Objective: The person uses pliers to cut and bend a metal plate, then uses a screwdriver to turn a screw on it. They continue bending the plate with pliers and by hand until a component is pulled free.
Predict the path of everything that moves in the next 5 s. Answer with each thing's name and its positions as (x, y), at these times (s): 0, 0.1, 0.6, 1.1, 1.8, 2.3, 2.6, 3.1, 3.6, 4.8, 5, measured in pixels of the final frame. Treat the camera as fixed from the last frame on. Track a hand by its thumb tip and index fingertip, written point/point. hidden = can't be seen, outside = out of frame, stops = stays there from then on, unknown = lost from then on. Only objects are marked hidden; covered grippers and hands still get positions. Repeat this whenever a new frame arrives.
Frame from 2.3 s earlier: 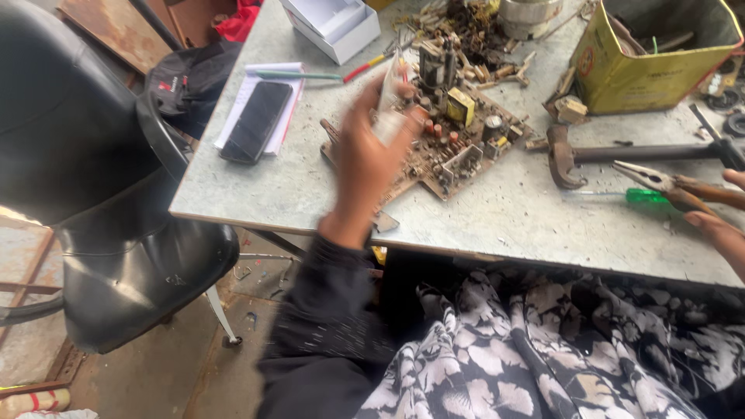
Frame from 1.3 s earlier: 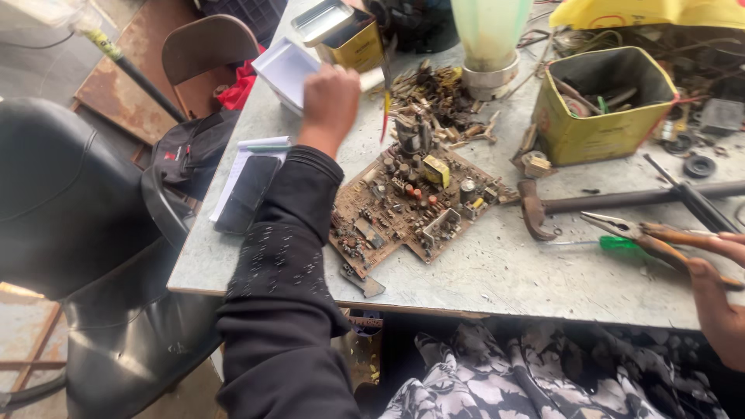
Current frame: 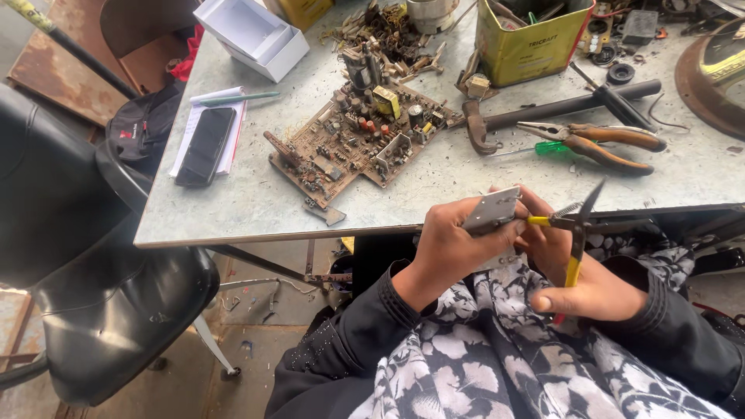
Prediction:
bent grey metal plate: (494, 209) (491, 208) (465, 197) (473, 208) (479, 210) (479, 213) (487, 222) (491, 211) (496, 211) (489, 212) (488, 211)
red and yellow handled cutting pliers: (575, 239) (574, 241) (533, 230) (538, 208) (537, 210) (532, 228) (532, 229) (529, 219) (536, 216) (549, 220) (547, 219)
left hand: (515, 230)/(515, 218) (519, 227)/(524, 217) (433, 174)/(478, 166) (456, 178)/(491, 166) (461, 181)/(498, 177) (496, 213)/(501, 184) (501, 223)/(503, 195) (513, 245)/(511, 183) (513, 237)/(505, 171) (476, 193)/(508, 182) (487, 202)/(514, 187)
right hand: (537, 300)/(521, 188) (532, 300)/(512, 193) (527, 252)/(537, 183) (559, 221)/(563, 177) (548, 228)/(551, 182) (542, 246)/(545, 211) (532, 234)/(543, 209) (535, 242)/(550, 204) (545, 226)/(555, 199) (557, 235)/(568, 202) (554, 233)/(566, 201)

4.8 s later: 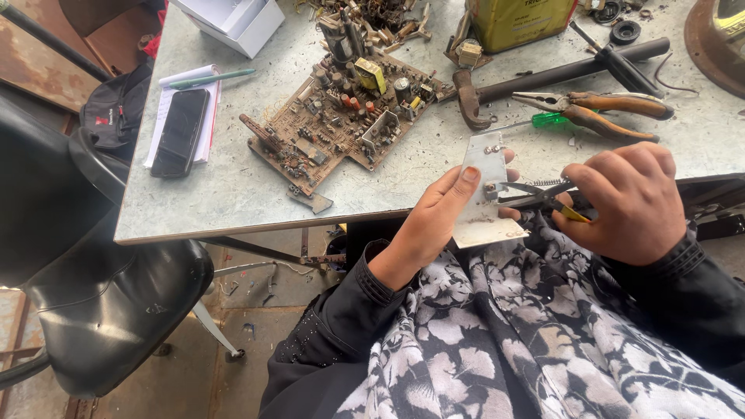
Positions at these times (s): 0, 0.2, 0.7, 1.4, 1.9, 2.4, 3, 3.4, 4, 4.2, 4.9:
bent grey metal plate: (485, 192) (485, 192) (484, 196) (486, 201) (488, 209) (482, 220) (492, 236) (484, 212) (467, 203) (469, 204) (496, 206)
red and yellow handled cutting pliers: (551, 197) (549, 196) (546, 201) (542, 205) (540, 214) (528, 226) (549, 220) (541, 155) (510, 144) (501, 143) (501, 143)
left hand: (470, 172)/(506, 158) (483, 182)/(512, 163) (489, 191)/(507, 172) (496, 203)/(519, 190) (507, 231)/(523, 203) (489, 246)/(511, 200) (495, 253)/(511, 206) (490, 225)/(490, 184) (473, 206)/(485, 172) (460, 187)/(486, 165) (471, 212)/(495, 176)
right hand: (560, 212)/(570, 176) (556, 209)/(569, 175) (554, 211)/(565, 179) (556, 221)/(558, 186) (553, 235)/(554, 203) (543, 242)/(551, 211) (549, 238)/(556, 221) (532, 175)/(561, 149) (600, 94)/(598, 87) (571, 179)/(563, 160) (508, 205)/(511, 188)

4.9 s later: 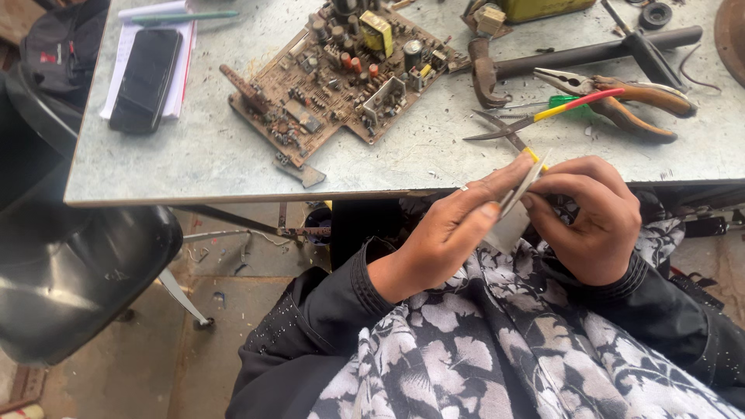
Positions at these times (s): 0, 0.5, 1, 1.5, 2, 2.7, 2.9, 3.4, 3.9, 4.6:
bent grey metal plate: (517, 203) (521, 223) (517, 221) (511, 222) (517, 222) (524, 222) (524, 223) (523, 225) (509, 229) (503, 223)
left hand: (491, 208)/(522, 170) (504, 217)/(512, 201) (506, 213)/(510, 200) (505, 211)/(507, 202) (505, 212)/(506, 203) (506, 219)/(508, 204) (508, 225)/(507, 205) (504, 231)/(505, 211) (502, 221)/(502, 206) (497, 201)/(490, 200)
right hand: (526, 202)/(534, 185) (527, 215)/(538, 200) (529, 213)/(538, 201) (525, 214)/(532, 205) (532, 212)/(536, 205) (530, 218)/(526, 202) (528, 220)/(523, 203) (524, 229)/(519, 210) (520, 217)/(521, 212) (502, 247)/(518, 196)

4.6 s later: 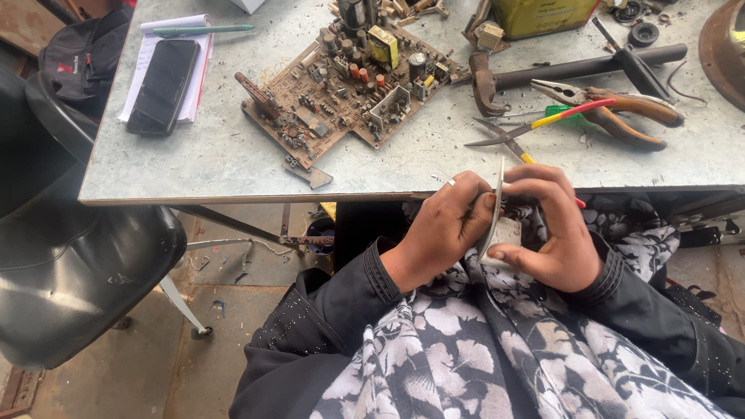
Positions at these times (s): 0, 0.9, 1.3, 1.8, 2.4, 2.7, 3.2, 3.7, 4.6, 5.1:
bent grey metal plate: (499, 221) (521, 209) (523, 210) (522, 211) (515, 215) (514, 214) (514, 214) (507, 215) stops
left hand: (493, 200)/(486, 200) (504, 210)/(503, 194) (511, 210)/(501, 198) (508, 213)/(498, 196) (506, 210)/(491, 203) (504, 214)/(492, 198) (502, 212)/(496, 196) (502, 213)/(490, 201) (501, 217)/(490, 203) (498, 210)/(493, 195)
right hand: (498, 245)/(513, 195) (525, 211)/(524, 196) (525, 210)/(525, 194) (524, 211)/(524, 192) (516, 214)/(511, 197) stops

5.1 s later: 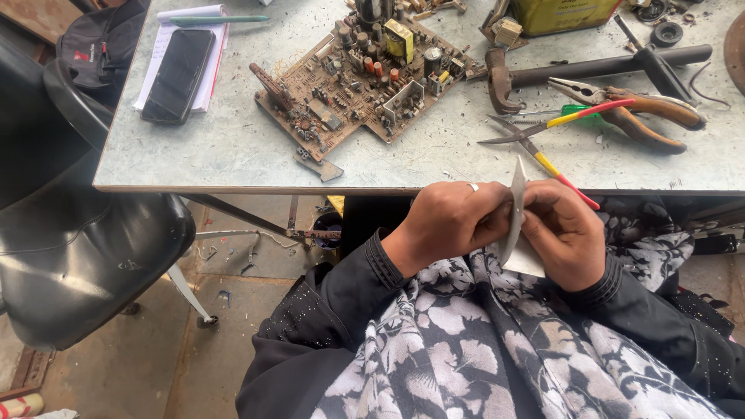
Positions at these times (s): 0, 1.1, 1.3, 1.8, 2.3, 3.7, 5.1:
bent grey metal plate: (516, 218) (541, 223) (541, 229) (537, 249) (535, 249) (522, 237) (522, 231)
left hand: (510, 212)/(505, 197) (518, 225)/(532, 199) (519, 233)/(539, 211) (523, 253)/(528, 230) (525, 251)/(522, 230) (512, 224)/(524, 217) (518, 216)/(511, 206)
right hand: (526, 215)/(524, 195) (553, 215)/(545, 179) (556, 223)/(549, 200) (544, 236)/(537, 213) (548, 239)/(536, 209) (534, 231)/(552, 196) (529, 219)/(538, 204)

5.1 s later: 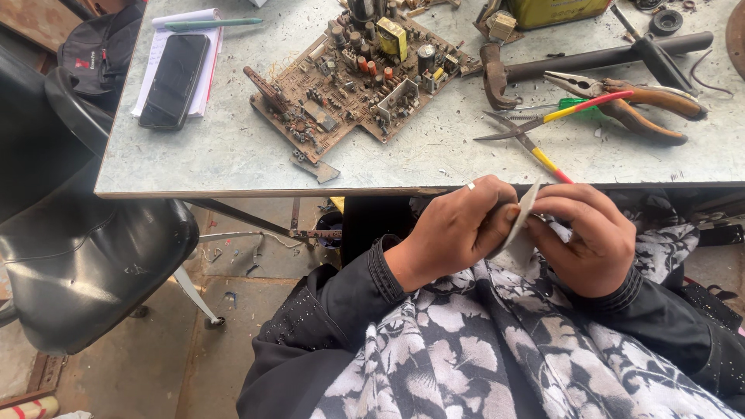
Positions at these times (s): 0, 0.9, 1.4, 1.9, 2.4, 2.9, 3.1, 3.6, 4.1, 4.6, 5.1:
bent grey metal plate: (520, 227) (514, 226) (517, 187) (481, 163) (482, 162) (476, 154) (475, 151) (488, 163) (481, 157) (488, 161) (505, 174)
red and yellow handled cutting pliers: (533, 132) (533, 132) (533, 132) (533, 132) (535, 136) (531, 143) (587, 122) (535, 202) (519, 204) (522, 208) (517, 209)
orange-handled long-nose pliers: (619, 99) (619, 99) (619, 99) (614, 102) (615, 105) (570, 123) stops
left hand: (516, 212)/(509, 202) (512, 204)/(505, 210) (506, 201)/(520, 186) (486, 179)/(487, 150) (476, 175)/(482, 160) (465, 165)/(478, 156) (463, 163)/(478, 153) (473, 170)/(492, 159) (464, 172)/(477, 158) (474, 171)/(474, 165) (479, 171)/(480, 174)
right hand: (528, 215)/(537, 200) (526, 218)/(532, 202) (559, 189)/(564, 172) (657, 134)/(654, 119) (664, 131)/(668, 106) (574, 123)/(565, 117) (639, 123)/(632, 109) (548, 199)/(521, 209) (585, 251)/(507, 204) (532, 248)/(520, 178) (518, 232)/(512, 185)

